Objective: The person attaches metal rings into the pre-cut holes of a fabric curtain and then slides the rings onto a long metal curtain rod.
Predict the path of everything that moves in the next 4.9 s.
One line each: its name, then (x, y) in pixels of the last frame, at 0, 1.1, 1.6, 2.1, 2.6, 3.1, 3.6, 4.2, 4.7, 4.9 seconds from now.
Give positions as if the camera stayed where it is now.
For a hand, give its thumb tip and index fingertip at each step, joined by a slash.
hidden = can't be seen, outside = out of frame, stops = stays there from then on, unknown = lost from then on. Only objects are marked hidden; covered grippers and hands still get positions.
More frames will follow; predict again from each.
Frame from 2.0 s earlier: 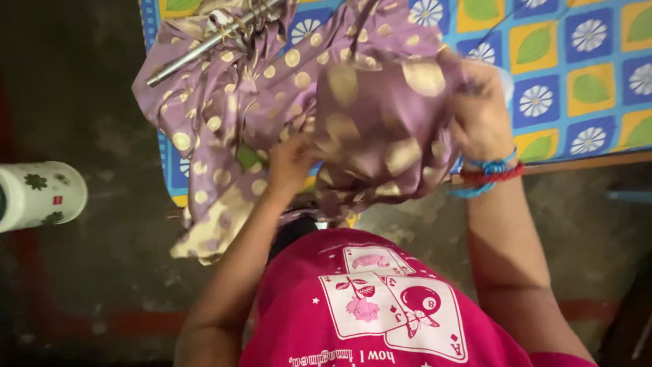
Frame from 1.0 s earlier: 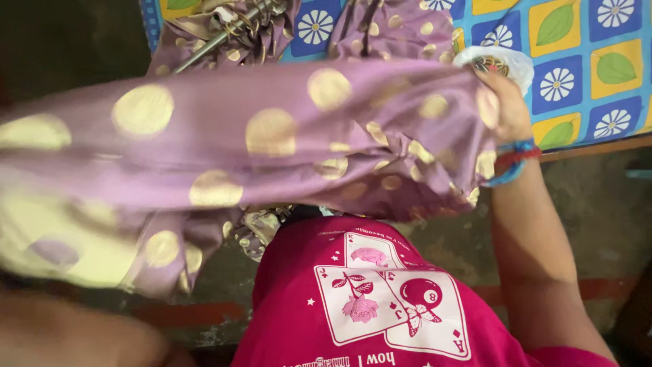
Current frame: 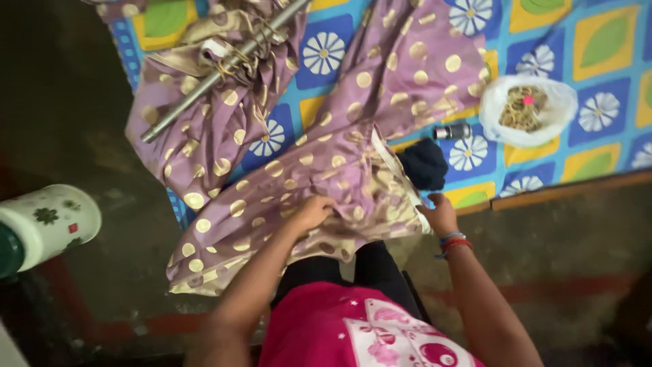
purple and gold polka-dot curtain with white header tape: (321, 178) (362, 172) (362, 135) (409, 120) (446, 180) (386, 150) (384, 122) (360, 129) (352, 135) (349, 133)
gold curtain ring: hidden hidden hidden hidden (515, 169) (442, 143) (398, 168) hidden hidden hidden
left hand: (332, 212)/(338, 206) (359, 141)/(357, 125) (497, 110)/(497, 111) (506, 110)/(511, 102) (509, 163)/(524, 167) (434, 141)/(445, 135) (402, 162)/(411, 163) (370, 98)/(377, 92) (383, 92)/(386, 92) (384, 94)/(390, 95)
right hand: (415, 201)/(427, 192) (460, 249)/(459, 252) (444, 200)/(449, 187) (464, 222)/(462, 210) (501, 228)/(508, 216) (445, 193)/(437, 184) (445, 193)/(443, 201) (378, 179)/(380, 165) (371, 138)/(374, 117) (363, 144)/(371, 121)

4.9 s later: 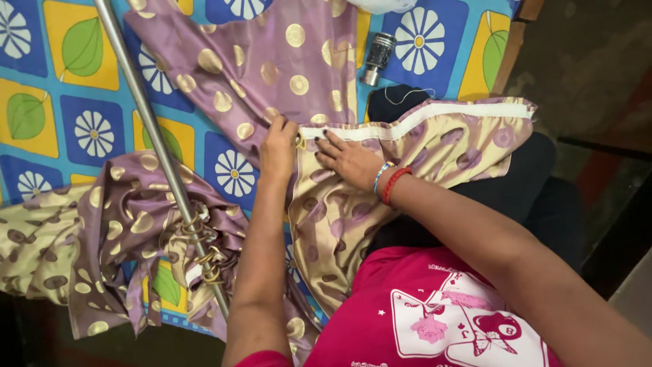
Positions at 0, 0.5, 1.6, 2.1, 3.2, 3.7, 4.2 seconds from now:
purple and gold polka-dot curtain with white header tape: (326, 178) (327, 177) (328, 180) (330, 180) (330, 180) (327, 167) (341, 176)
gold curtain ring: (300, 141) hidden hidden (322, 138) (331, 127) (343, 135) (343, 135)
left hand: (291, 135)/(295, 129) (299, 131)/(302, 126) (306, 131)/(310, 125) (304, 130)/(306, 127) (308, 123)/(312, 114) (380, 173)/(380, 157) (337, 164)/(350, 145)
right hand: (341, 174)/(320, 154) (339, 177)/(312, 154) (342, 188)/(316, 157) (340, 173)/(320, 158) (346, 175)/(323, 159) (388, 156)/(372, 136) (383, 141)/(377, 120)

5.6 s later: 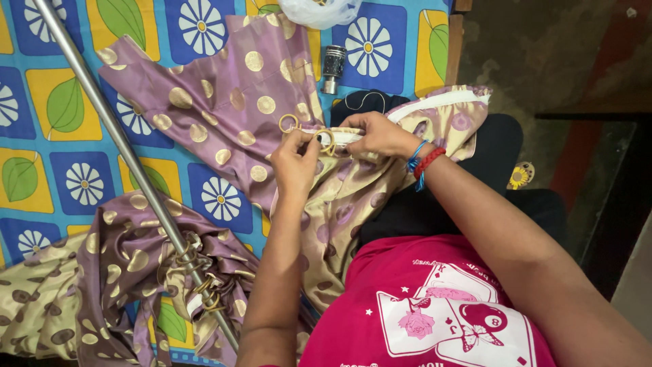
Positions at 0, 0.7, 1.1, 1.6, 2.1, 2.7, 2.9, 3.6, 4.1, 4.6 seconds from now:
purple and gold polka-dot curtain with white header tape: (321, 178) (323, 178) (322, 178) (327, 178) (311, 172) (322, 156) (327, 157) (318, 153) (324, 164) (328, 165)
gold curtain ring: (324, 139) (321, 136) (323, 140) (321, 129) hidden hidden hidden hidden (300, 105) (300, 105)
gold curtain ring: hidden hidden hidden hidden hidden hidden hidden (307, 66) (335, 122) (337, 114)
left hand: (315, 140)/(311, 138) (313, 137)/(308, 137) (317, 140)/(312, 140) (315, 128)/(313, 131) (264, 123)/(253, 124) (319, 4)/outside outside (311, 78)/(313, 70) (338, 114)/(339, 103) (343, 103)/(340, 98)
right hand: (347, 150)/(338, 139) (349, 157)/(340, 147) (347, 154)/(339, 144) (341, 161)/(338, 150) (391, 153)/(393, 138) (369, 127)/(368, 116) (369, 126)/(366, 114) (373, 109)/(360, 103) stops

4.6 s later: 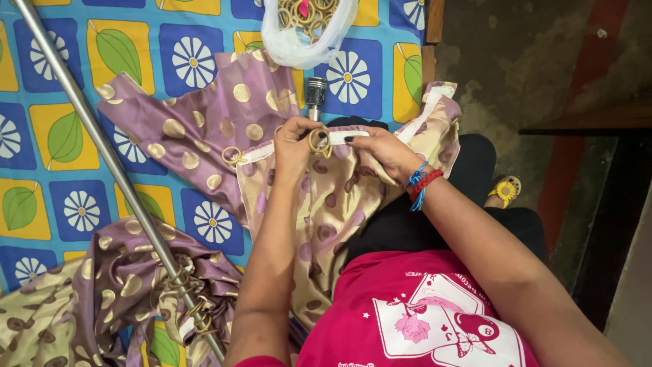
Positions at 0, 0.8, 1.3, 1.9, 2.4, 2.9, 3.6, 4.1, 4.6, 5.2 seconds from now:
purple and gold polka-dot curtain with white header tape: (311, 189) (311, 184) (304, 173) (316, 173) (339, 184) (336, 185) (335, 190) (339, 191) (319, 184) (308, 181)
gold curtain ring: (319, 141) (321, 125) (324, 121) (324, 121) (324, 121) (324, 121) (324, 121) (324, 121) (324, 121) hidden
gold curtain ring: hidden hidden hidden hidden (375, 134) (374, 116) (374, 132) (377, 130) (378, 122) (294, 128)
left hand: (323, 131)/(319, 127) (321, 117)/(322, 112) (290, 78)/(301, 68) (308, 21)/(310, 13) (374, 132)/(387, 120) (367, 130)/(367, 127) (370, 125)/(365, 132) (375, 124)/(367, 129) (373, 118)/(371, 119) (289, 122)/(284, 123)
right hand: (351, 140)/(338, 135) (349, 158)/(343, 147) (384, 138)/(394, 120) (401, 136)/(401, 123) (401, 139)/(387, 129) (401, 141)/(388, 132) (396, 146)/(381, 130) (392, 147)/(381, 133) (383, 154)/(375, 146) (407, 144)/(406, 142)

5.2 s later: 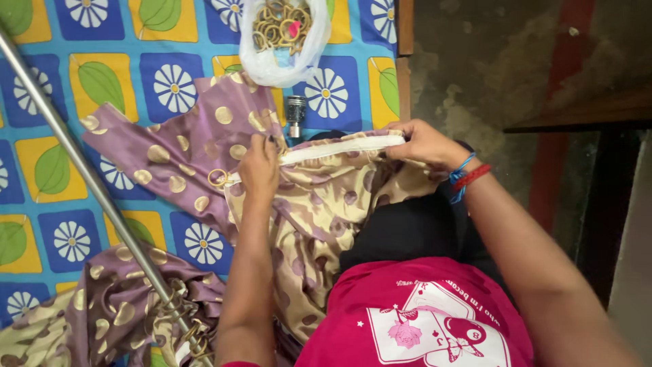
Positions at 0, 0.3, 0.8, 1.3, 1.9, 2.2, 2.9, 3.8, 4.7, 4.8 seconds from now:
purple and gold polka-dot curtain with white header tape: (290, 199) (295, 191) (309, 174) (314, 194) (321, 198) (321, 199) (324, 200) (290, 192) stops
gold curtain ring: (275, 148) (330, 121) stops
small pink plastic piece: (293, 29) (293, 29) (293, 20) hidden hidden hidden (367, 124) (368, 119) hidden hidden
left hand: (269, 142)/(264, 144) (270, 72)/(267, 58) (289, 25)/(288, 17) (331, 135)/(335, 116) (346, 139)/(367, 131) (347, 131)/(366, 127) (347, 128)/(363, 123) (363, 131)/(372, 124) (355, 135)/(354, 117) (357, 134)/(355, 124)
right hand: (383, 158)/(382, 155) (383, 142)/(374, 138) (378, 134)/(371, 120) (389, 132)/(383, 117) (382, 139)/(374, 128) (380, 139)/(373, 128) (378, 150)/(372, 134) (382, 152)/(374, 134) (375, 149)/(370, 131) (376, 149)/(371, 133)

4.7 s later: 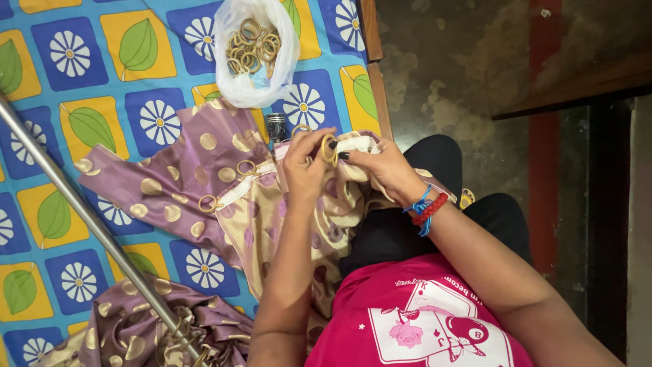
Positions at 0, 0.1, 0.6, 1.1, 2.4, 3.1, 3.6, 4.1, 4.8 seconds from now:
purple and gold polka-dot curtain with white header tape: (270, 209) (270, 210) (269, 211) (265, 207) (297, 187) (298, 208) (279, 213) stops
gold curtain ring: hidden hidden hidden hidden hidden (338, 131) (389, 168) (391, 162) (388, 153)
left hand: (328, 144)/(324, 126) (330, 142)/(328, 133) (323, 150)/(325, 140) (317, 145)/(316, 136) (266, 56)/(265, 51) (320, 149)/(336, 133) (379, 158)/(400, 144) (395, 173)/(399, 148) (387, 152)/(394, 139)
right hand: (349, 154)/(344, 138) (351, 155)/(345, 140) (350, 158)/(342, 144) (349, 165)/(339, 151) (410, 138)/(400, 133) (403, 163)/(396, 142) (414, 159)/(395, 147) (411, 166)/(392, 152) (404, 166)/(388, 158)

